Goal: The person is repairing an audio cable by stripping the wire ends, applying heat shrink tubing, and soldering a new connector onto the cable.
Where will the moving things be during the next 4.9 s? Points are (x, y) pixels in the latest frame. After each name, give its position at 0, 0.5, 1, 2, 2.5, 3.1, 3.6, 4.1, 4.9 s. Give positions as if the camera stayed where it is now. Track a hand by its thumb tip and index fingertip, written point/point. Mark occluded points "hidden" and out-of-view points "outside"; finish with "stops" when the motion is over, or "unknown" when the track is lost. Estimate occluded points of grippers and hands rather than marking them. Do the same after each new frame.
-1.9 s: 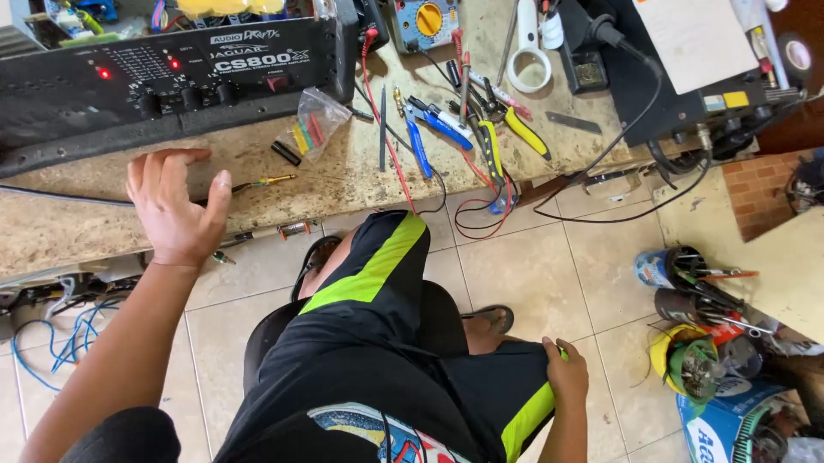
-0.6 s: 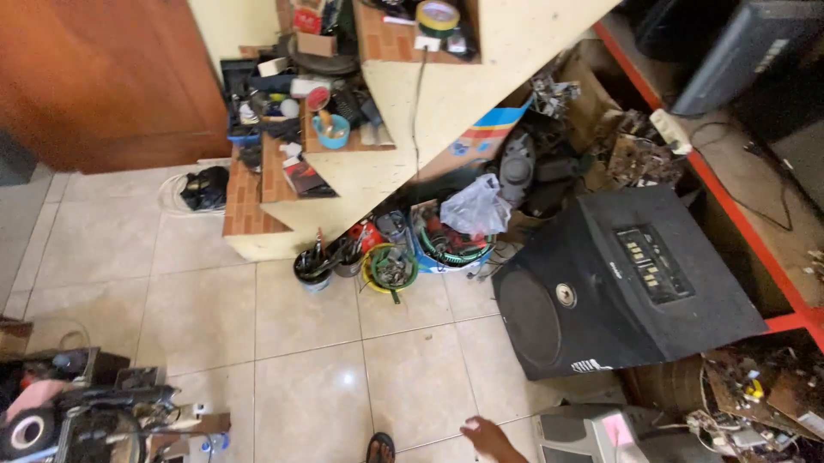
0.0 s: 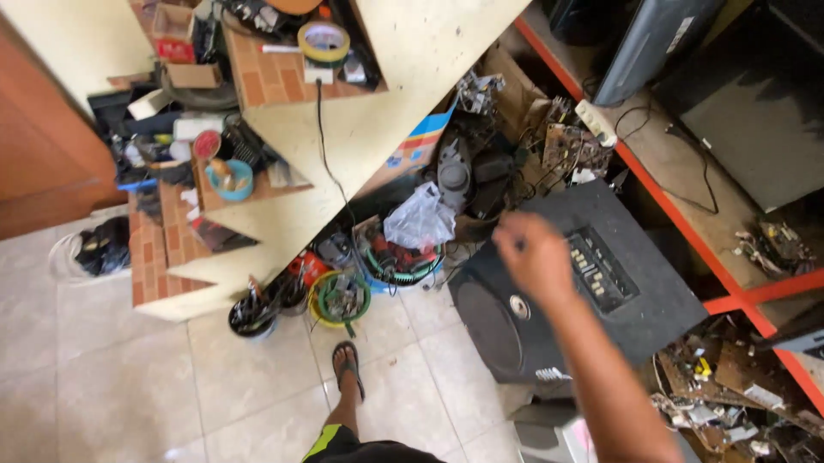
wide dark grey heat shrink tube: hidden outside outside outside outside (354, 294) outside outside outside
long kinked black heat shrink tube: hidden outside outside outside outside (364, 288) outside outside outside
right hand: (498, 235)/(505, 226) outside outside outside outside (478, 322)/(478, 328) outside outside outside

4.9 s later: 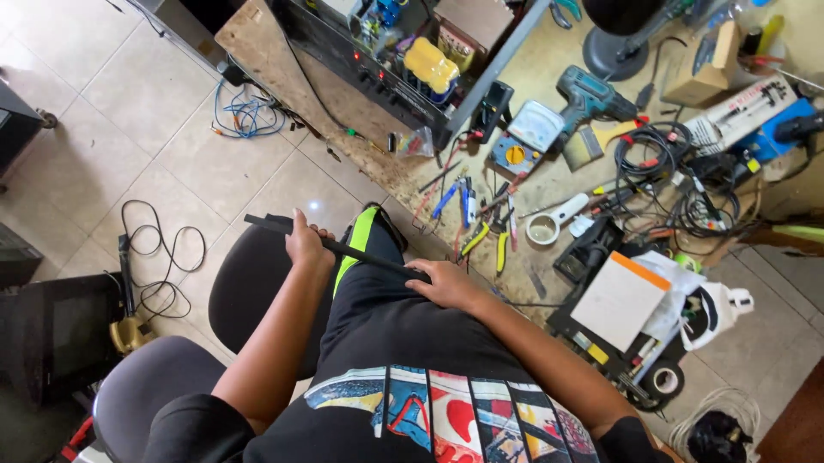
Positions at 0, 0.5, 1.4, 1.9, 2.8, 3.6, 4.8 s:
wide dark grey heat shrink tube: (337, 247) (342, 138) (339, 123) (339, 123) (396, 91) (432, 209) (421, 225)
long kinked black heat shrink tube: (345, 252) (326, 95) (322, 84) stops
black office chair: (264, 296) (264, 296) (368, 260) (337, 214) (327, 194) (327, 194) hidden
left hand: (297, 210)/(297, 226) (275, 53)/(268, 76) (339, 223)/(336, 230) (330, 210)/(342, 194) (324, 144)/(329, 141) (340, 114)/(351, 119) (364, 177)/(372, 172)
right hand: (408, 279)/(406, 265) (364, 138)/(377, 116) (398, 266)/(426, 278) (365, 240)/(379, 233) (396, 138)/(403, 138) (418, 258)/(432, 253) (358, 177)/(362, 171)

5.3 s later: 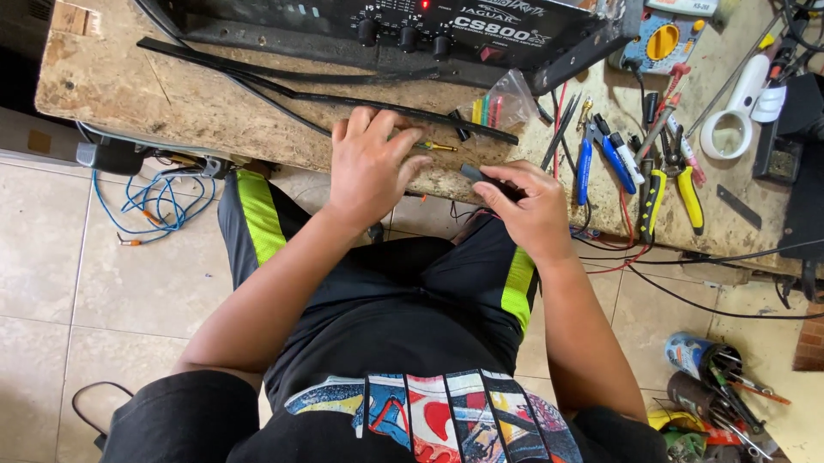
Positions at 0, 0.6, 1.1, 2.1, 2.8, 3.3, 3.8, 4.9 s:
wide dark grey heat shrink tube: (500, 186) (501, 187) (483, 186) (480, 188) (480, 190) (492, 183) hidden (670, 117)
long kinked black heat shrink tube: (294, 94) (294, 94) (294, 94) (294, 94) (294, 94) (294, 94) (294, 94) (417, 164)
black audio cable with gold plug: (322, 131) (323, 133) (322, 133) (325, 139) (329, 145) (331, 145) (300, 140) (300, 140)
left hand: (430, 160)/(422, 134) (424, 162)/(420, 153) (422, 170)/(418, 159) (423, 169)/(419, 161) (420, 174)/(417, 166) (424, 170)/(418, 160) (393, 130)/(405, 103) (328, 124)/(346, 97)
right hand: (478, 183)/(482, 168) (476, 182)/(477, 170) (454, 180)/(455, 168) (440, 180)/(442, 168) (434, 180)/(433, 170) (460, 178)/(465, 169) unknown

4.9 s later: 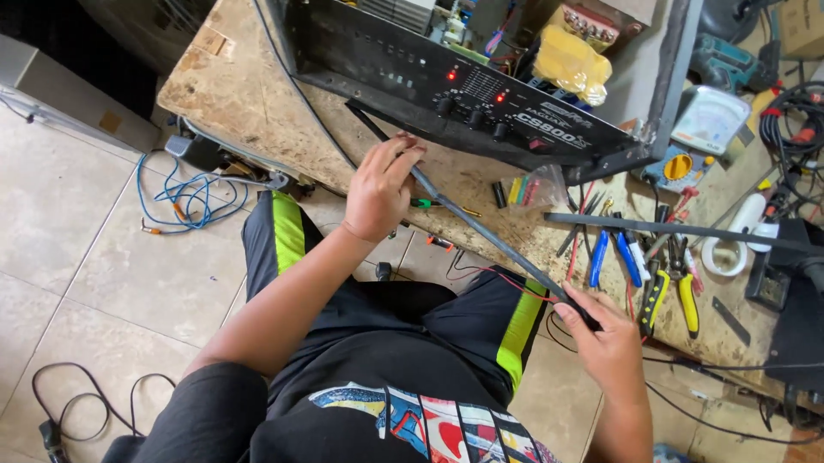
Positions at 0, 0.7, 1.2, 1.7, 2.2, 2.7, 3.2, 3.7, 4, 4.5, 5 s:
long kinked black heat shrink tube: (463, 216) (621, 399) (605, 374) (635, 327) (591, 294) (586, 293) (584, 296) (487, 248) (482, 243) (521, 292) (485, 243)
black audio cable with gold plug: (348, 161) (348, 161) (355, 175) (368, 180) (373, 183) (373, 185) (374, 186) stops
left hand: (398, 166)/(421, 149) (496, 374)/(513, 358) (464, 214)/(462, 190) (463, 217)/(461, 208) (462, 230)/(461, 220) (462, 233)/(461, 223) (461, 232)/(462, 223) (461, 234)/(459, 226) (462, 238)/(460, 227) (453, 232)/(463, 211) (456, 229)/(460, 222)
right hand: (560, 311)/(567, 284) outside (654, 297)/(682, 267) (522, 251)/(522, 235) (477, 240)/(479, 227) (472, 242)/(474, 229) (471, 240)/(475, 228) (470, 238)/(469, 232) (471, 242)/(463, 241) (468, 235)/(462, 229) (466, 237)/(465, 231)

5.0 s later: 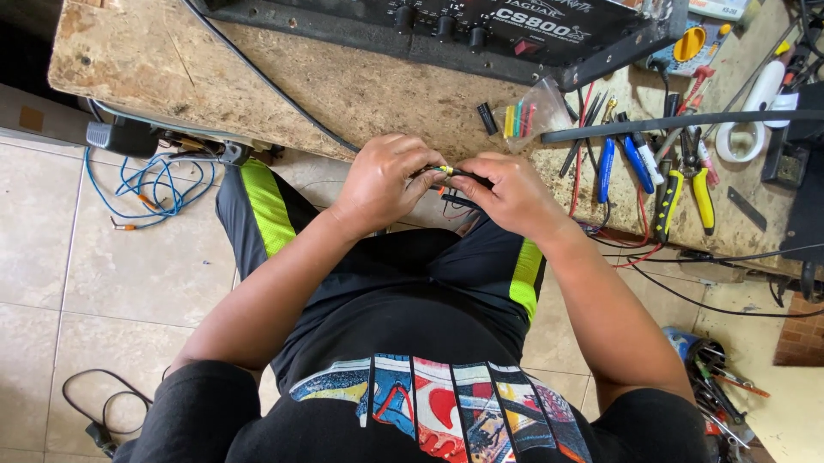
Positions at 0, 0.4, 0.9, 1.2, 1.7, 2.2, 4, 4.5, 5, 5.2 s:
long kinked black heat shrink tube: (476, 180) (477, 180) (476, 179) (582, 289) hidden hidden (702, 87) stops
black audio cable with gold plug: (345, 144) (345, 144) (344, 143) (346, 142) (346, 137) (346, 137) (360, 132) (364, 140) stops
roll of black electrical tape: hidden hidden hidden hidden outside outside hidden (596, 207) (433, 227) (431, 229)
left hand: (442, 171)/(444, 163) (442, 173)/(443, 165) (444, 174)/(444, 167) (440, 158)/(447, 135) (460, 157)/(449, 129) (462, 154)/(447, 128) (446, 154)/(436, 143) (447, 161)/(433, 100) (434, 217)/(437, 198) (408, 196)/(449, 226)
right hand: (453, 178)/(452, 171) (452, 174)/(452, 170) (451, 177)/(449, 173) (558, 185)/(558, 184) unknown

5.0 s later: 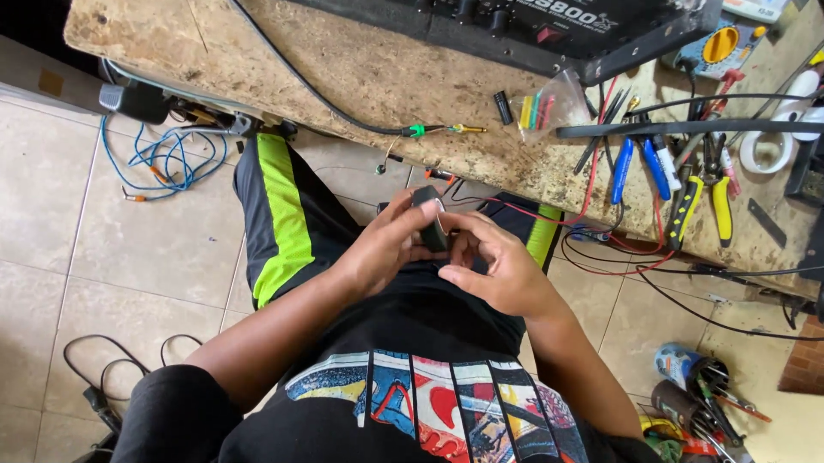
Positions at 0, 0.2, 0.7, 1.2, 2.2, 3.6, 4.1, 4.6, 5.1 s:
roll of black electrical tape: (430, 219) (428, 220) (434, 221) (434, 220) (431, 226) (408, 55) (411, 32) (410, 47) (418, 59)
left hand: (433, 209)/(438, 190) (409, 187)/(449, 220) (412, 192)/(451, 222) (416, 195)/(451, 226) (419, 202)/(444, 209) (431, 106)/(391, 1) (425, 81)/(408, 1) (406, 61)/(410, 18) (411, 66)/(411, 39)
right hand: (443, 269)/(443, 215) (437, 255)/(439, 212) (441, 261)/(447, 210) (439, 256)/(447, 211) (437, 247)/(438, 214) (444, 71)/(442, 47) (442, 78)/(435, 43) (433, 82)/(427, 35) (453, 91)/(442, 63)

